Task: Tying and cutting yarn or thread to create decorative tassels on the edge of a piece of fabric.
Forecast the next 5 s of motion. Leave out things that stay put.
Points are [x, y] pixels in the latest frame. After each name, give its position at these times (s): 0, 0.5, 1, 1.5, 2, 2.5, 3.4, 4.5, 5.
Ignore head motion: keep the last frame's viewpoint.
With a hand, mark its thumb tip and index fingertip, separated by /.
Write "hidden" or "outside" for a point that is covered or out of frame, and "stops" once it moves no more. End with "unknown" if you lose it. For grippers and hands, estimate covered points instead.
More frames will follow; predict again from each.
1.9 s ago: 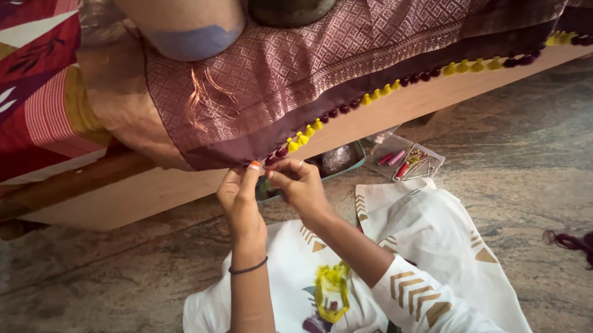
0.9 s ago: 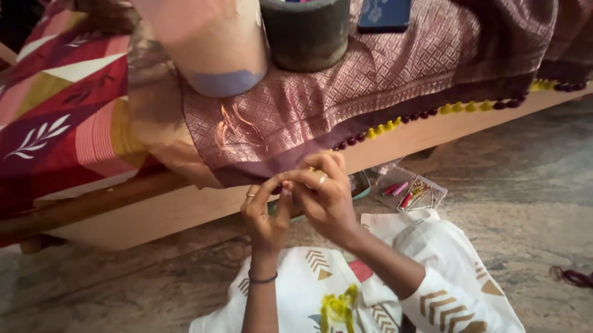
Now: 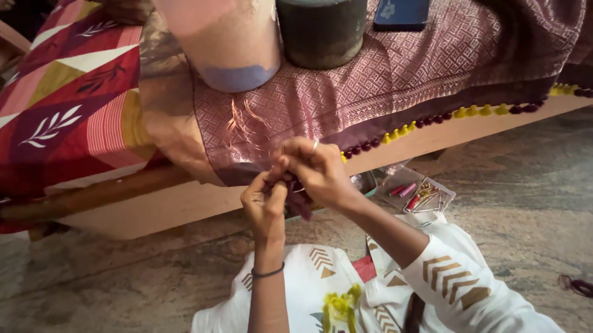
maroon tassel thread bundle: [296, 198] [287, 175] [281, 151] [288, 145] [298, 214] [276, 197] [293, 199] [284, 204] [286, 206]
long brown comb: [414, 313] [414, 313] [414, 313] [414, 313] [414, 313] [414, 313] [414, 313] [348, 235] [316, 189]
thin metal needle: [284, 143] [282, 109] [280, 72] [299, 62] hidden hidden hidden [293, 227] [294, 228]
left hand: [281, 182]/[286, 171] [275, 188]/[289, 179] [279, 184]/[291, 177] [292, 185]/[283, 171] [290, 194]/[275, 201] [284, 198]/[275, 207] [285, 184]/[290, 186] [274, 184]/[282, 183] [274, 180]/[282, 181]
right hand: [286, 159]/[281, 158] [290, 104]/[283, 105] [280, 69]/[273, 70] [298, 69]/[293, 69] [312, 265]/[311, 265] [282, 185]/[282, 197] [302, 206]/[294, 201] [358, 240]/[350, 231] [324, 199]/[300, 187]

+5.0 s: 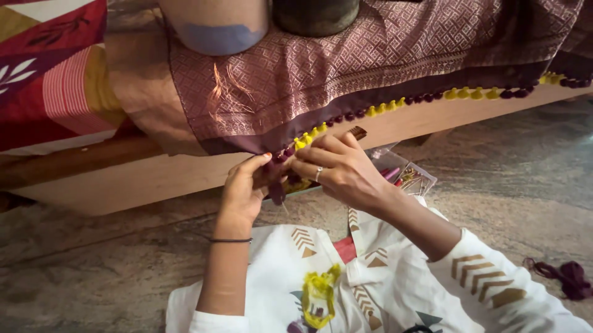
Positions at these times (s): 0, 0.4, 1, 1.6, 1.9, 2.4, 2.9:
maroon tassel thread bundle: [276, 185] [278, 185] [279, 177] [281, 179] [279, 175] [270, 168] [276, 168]
long brown comb: [322, 153] [316, 153] [334, 165] [353, 227] [365, 266] stops
left hand: [265, 157]/[272, 158] [266, 159]/[273, 158] [275, 161]/[282, 168] [276, 162]/[289, 166] [280, 171]/[290, 170] [280, 178]/[275, 173] [272, 166]/[270, 164]
right hand: [318, 177]/[293, 163] [321, 175]/[299, 158] [320, 161]/[310, 161] [352, 230]/[356, 230] [340, 242]/[334, 234] [275, 160]/[272, 171] [279, 171]/[269, 171]

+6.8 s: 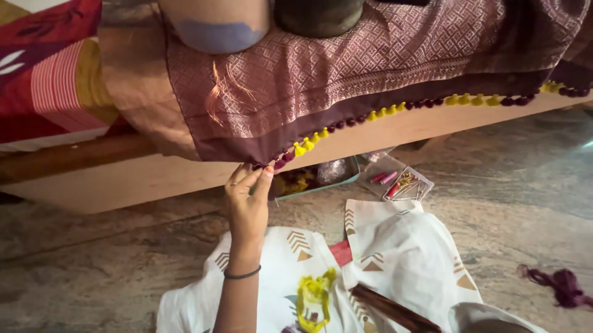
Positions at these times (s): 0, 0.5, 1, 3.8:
maroon tassel thread bundle: [269, 178] [273, 189] [273, 182] [267, 174]

